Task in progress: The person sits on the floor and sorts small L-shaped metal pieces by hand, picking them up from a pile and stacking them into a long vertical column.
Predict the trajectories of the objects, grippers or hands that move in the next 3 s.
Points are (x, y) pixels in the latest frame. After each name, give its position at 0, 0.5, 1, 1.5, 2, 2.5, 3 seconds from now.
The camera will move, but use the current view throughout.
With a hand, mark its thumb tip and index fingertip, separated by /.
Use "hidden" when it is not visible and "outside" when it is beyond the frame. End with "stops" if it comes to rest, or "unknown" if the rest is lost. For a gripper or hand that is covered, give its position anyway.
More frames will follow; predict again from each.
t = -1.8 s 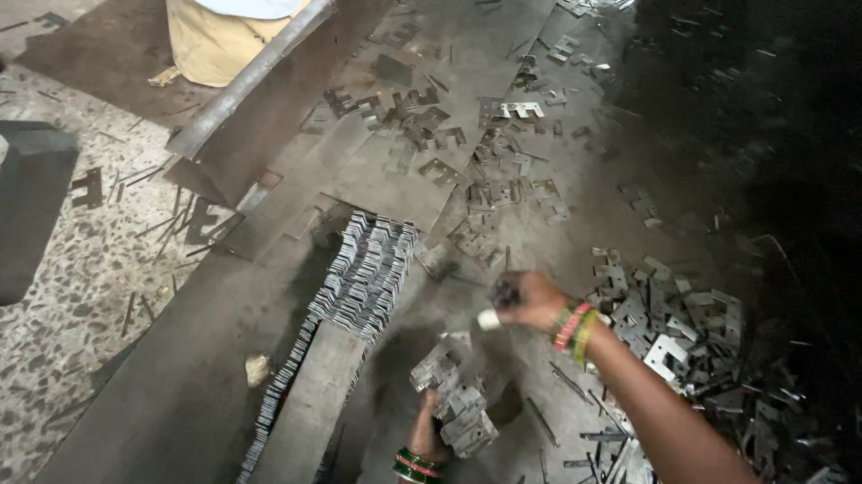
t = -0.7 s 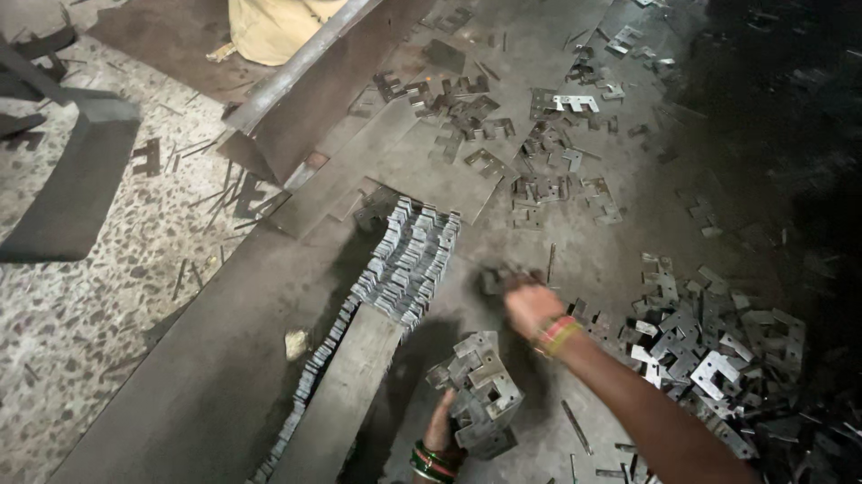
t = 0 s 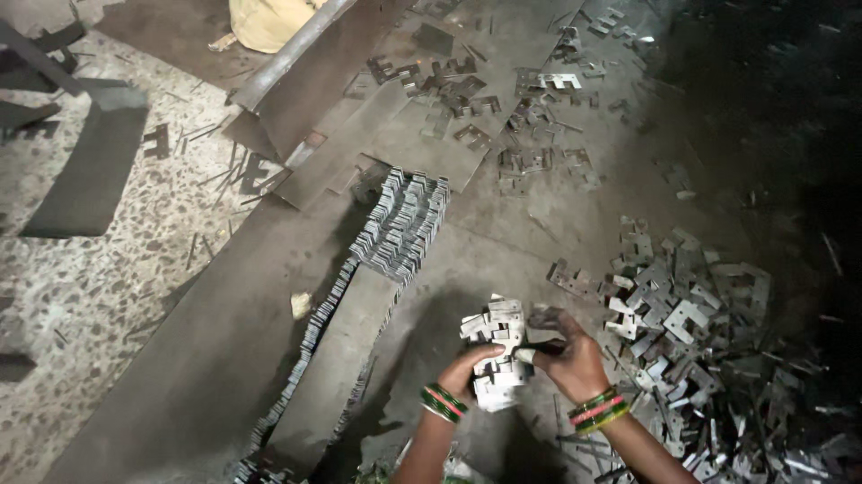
bunch of E-shaped metal plates: (494, 352) (492, 390) (487, 362) (504, 378) (482, 362) (377, 301) (363, 289)
left hand: (496, 349)/(506, 347) (500, 412)/(497, 374) (445, 322)/(444, 314) (487, 359)/(472, 324) (462, 336)/(459, 309) (344, 279)/(327, 259) (315, 247)/(312, 241)
right hand: (528, 354)/(536, 317) (509, 404)/(522, 352) (482, 396)/(523, 329) (505, 402)/(527, 346) (481, 388)/(511, 337) (382, 342)/(417, 286) (381, 338)/(421, 282)

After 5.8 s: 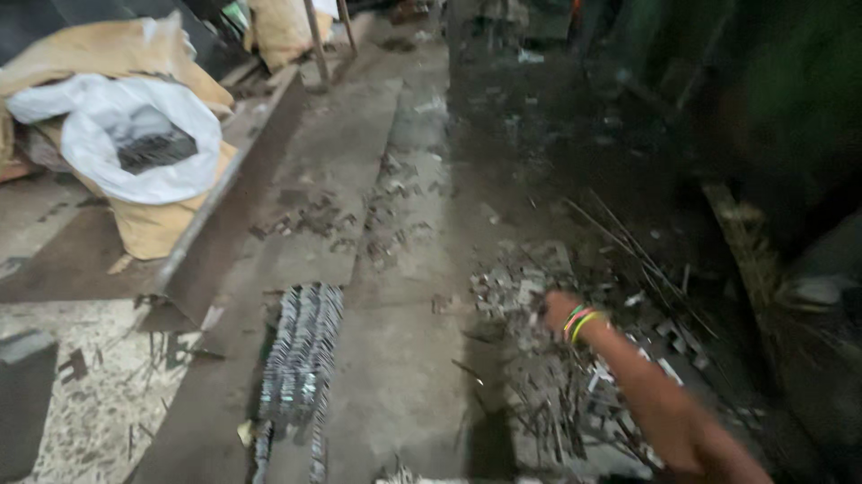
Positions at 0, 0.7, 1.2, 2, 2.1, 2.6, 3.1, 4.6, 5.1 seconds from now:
small stack of E-shaped metal plates: hidden hidden hidden hidden hidden hidden hidden (436, 398) (464, 399)
left hand: outside/(353, 483) outside/(413, 480) outside/(431, 465) outside outside outside (396, 478)/(386, 455) (451, 417)/(435, 392) (434, 381)/(462, 378)
right hand: (547, 315)/(552, 312) (542, 311)/(550, 308) (519, 324)/(530, 317) (511, 299)/(517, 300) (492, 297)/(498, 299) (497, 287)/(503, 289) (517, 339)/(520, 334) (515, 349)/(520, 341) (530, 394)/(541, 386)

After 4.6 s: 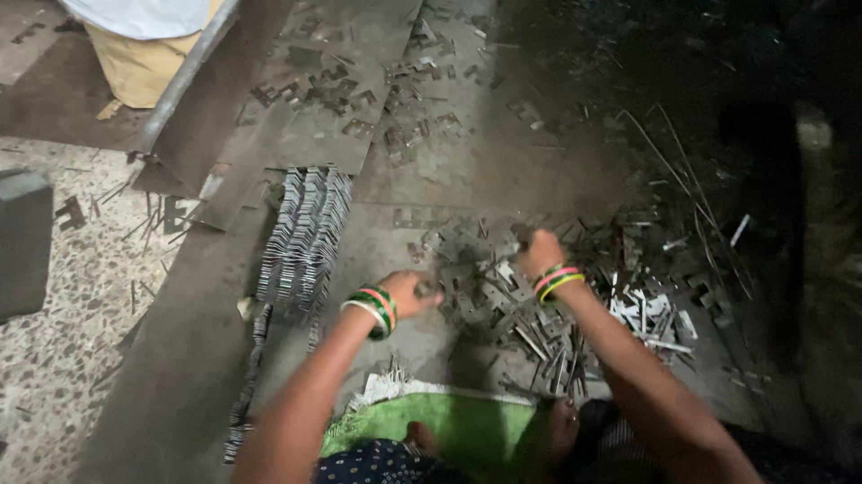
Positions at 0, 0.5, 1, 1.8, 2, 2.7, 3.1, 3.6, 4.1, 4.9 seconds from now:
small stack of E-shaped metal plates: (430, 288) (457, 294) (449, 300) (444, 322) (444, 318) (456, 295) (462, 299) (468, 308) (463, 298) (458, 302)
left hand: (441, 309)/(428, 282) (430, 271)/(458, 273) (429, 278)/(454, 280) (442, 305)/(449, 307) (442, 300)/(442, 296) (437, 274)/(458, 277) (442, 276)/(464, 280) (448, 273)/(479, 293) (450, 278)/(470, 285) (440, 275)/(465, 284)
right hand: (520, 255)/(527, 247) (524, 300)/(537, 295) (525, 311)/(539, 301) (484, 330)/(503, 321) (518, 308)/(529, 303) (560, 292)/(558, 286) (566, 284)/(575, 275) (528, 278)/(519, 259) (566, 322)/(549, 298) (553, 316)/(552, 299)

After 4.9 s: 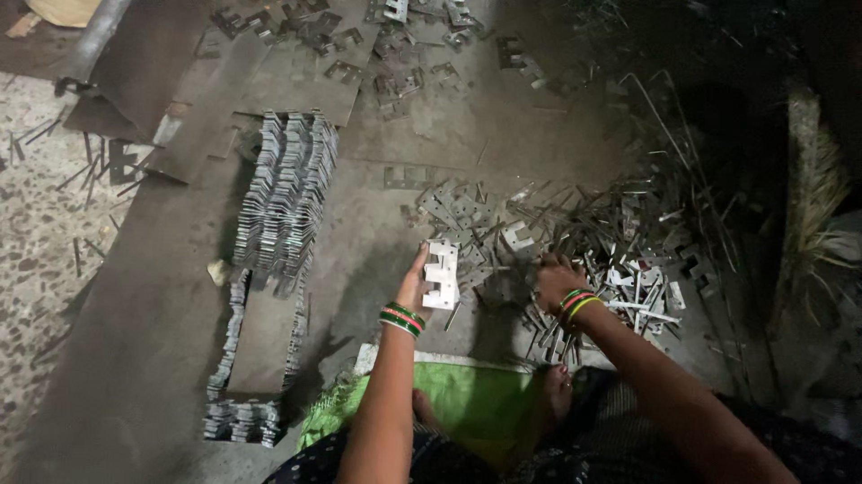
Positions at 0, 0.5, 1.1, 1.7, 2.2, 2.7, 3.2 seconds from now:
dark E-shaped metal plate: hidden hidden hidden hidden (513, 233) (444, 258) hidden
right hand: (536, 289)/(535, 272) (545, 292)/(546, 287) (561, 286)/(559, 281) (491, 295)/(479, 268) (506, 253)/(509, 241) (484, 267)/(474, 235) (517, 291)/(519, 283)

